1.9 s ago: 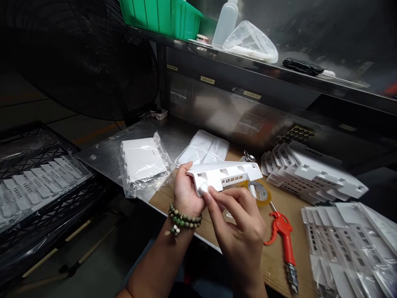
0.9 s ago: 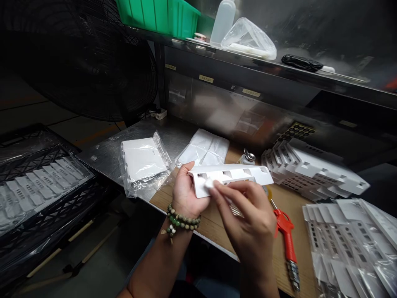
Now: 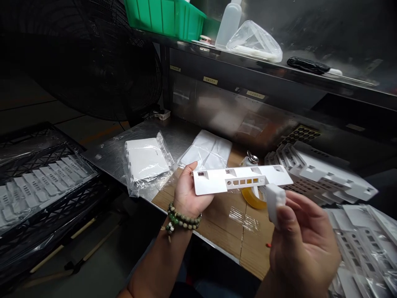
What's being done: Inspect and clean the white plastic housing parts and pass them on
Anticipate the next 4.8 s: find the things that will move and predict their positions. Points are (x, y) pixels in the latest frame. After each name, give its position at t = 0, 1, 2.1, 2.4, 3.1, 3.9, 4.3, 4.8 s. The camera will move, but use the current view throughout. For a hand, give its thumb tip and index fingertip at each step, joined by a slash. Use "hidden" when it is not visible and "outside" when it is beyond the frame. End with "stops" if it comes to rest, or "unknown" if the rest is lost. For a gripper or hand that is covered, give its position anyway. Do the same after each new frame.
white plastic housing: (242, 178) (227, 174) (187, 157) (202, 168) (221, 210) (234, 205) (198, 181) (213, 180)
small white sponge: (275, 201) (188, 207) (257, 191) (257, 191) (257, 191) (257, 191) (258, 191) (222, 212)
left hand: (200, 161)/(211, 157) (194, 155)/(208, 153) (144, 153)/(153, 142) (156, 159)/(175, 155) (175, 186)/(181, 168) (176, 166)/(193, 162) (180, 174)/(185, 167) (200, 172)/(214, 166)
right hand: (278, 205)/(288, 197) (203, 209)/(206, 206) (265, 124)/(261, 122) (264, 179)/(250, 172) (283, 248)/(274, 232) (282, 250)/(280, 239) (258, 188)/(259, 190) (224, 214)/(221, 202)

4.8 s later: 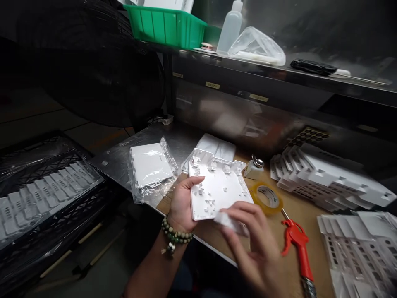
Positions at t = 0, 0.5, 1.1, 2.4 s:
small white sponge: (228, 222) (206, 228) (254, 232) (277, 206)
left hand: (205, 179)/(219, 172) (215, 187)/(210, 163) (192, 187)/(200, 170) unknown
right hand: (231, 224)/(227, 211) (218, 236)/(212, 227) (260, 237)/(260, 229) (279, 217)/(280, 207)

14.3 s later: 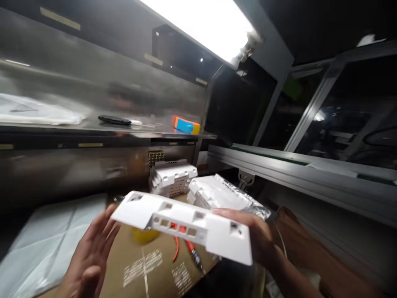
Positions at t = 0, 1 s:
white plastic housing: (185, 223) outside
left hand: (97, 258)/(106, 214) outside
right hand: (232, 232)/(225, 216) (163, 280)/(164, 257)

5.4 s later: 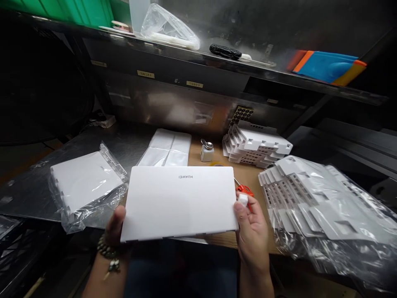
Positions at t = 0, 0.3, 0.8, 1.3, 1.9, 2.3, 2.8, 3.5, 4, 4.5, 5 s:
white plastic housing: (180, 202) (180, 203) (192, 201) (203, 191) (178, 185) (178, 187) (167, 190) (161, 199) (172, 224) (188, 215) (188, 220)
small white sponge: (243, 200) (242, 201) (246, 199) (256, 207) (206, 210) (165, 232) (239, 202) (223, 203) (233, 179) (218, 182) (188, 183)
left hand: (123, 198)/(146, 190) (154, 201)/(153, 197) (165, 209)/(174, 207) (155, 183)/(178, 178) (171, 193)/(172, 169) (173, 195)/(175, 171) (135, 201)/(139, 176) (124, 214)/(124, 185) (135, 237)/(133, 194) (177, 231)/(167, 190) (191, 229)/(177, 187)
right hand: (237, 203)/(238, 195) (238, 206)/(237, 196) (255, 192)/(245, 188) (264, 209)/(251, 200) (206, 215)/(206, 197) (174, 233)/(163, 231) (239, 206)/(239, 201) (228, 207)/(225, 202) (233, 182)/(232, 177) (219, 189)/(222, 179) (199, 187)/(194, 179)

